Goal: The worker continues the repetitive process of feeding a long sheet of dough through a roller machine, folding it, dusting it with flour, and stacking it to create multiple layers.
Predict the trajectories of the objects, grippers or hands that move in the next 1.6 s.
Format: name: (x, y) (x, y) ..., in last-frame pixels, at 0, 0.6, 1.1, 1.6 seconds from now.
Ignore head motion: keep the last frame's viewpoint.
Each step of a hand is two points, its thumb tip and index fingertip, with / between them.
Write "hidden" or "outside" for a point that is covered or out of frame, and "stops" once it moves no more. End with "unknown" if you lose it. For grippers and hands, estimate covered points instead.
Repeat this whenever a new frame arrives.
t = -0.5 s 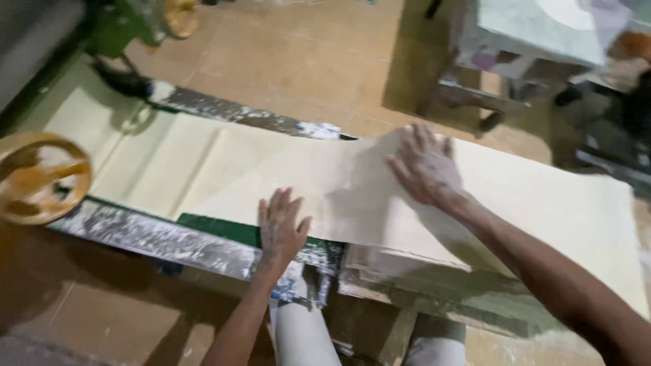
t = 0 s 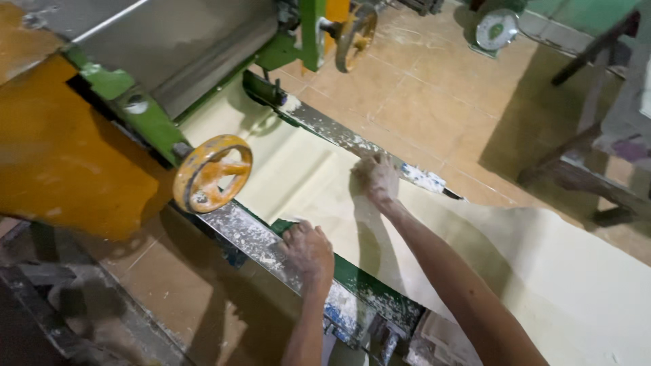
long pale dough sheet: (351, 219) (361, 217) (361, 215) (482, 220)
left hand: (322, 237)/(309, 237) (349, 229)/(302, 216) (348, 241)/(337, 220) (600, 332)/(627, 317)
right hand: (360, 176)/(365, 169) (378, 185)/(386, 178) (368, 183)/(367, 178) (613, 205)/(610, 190)

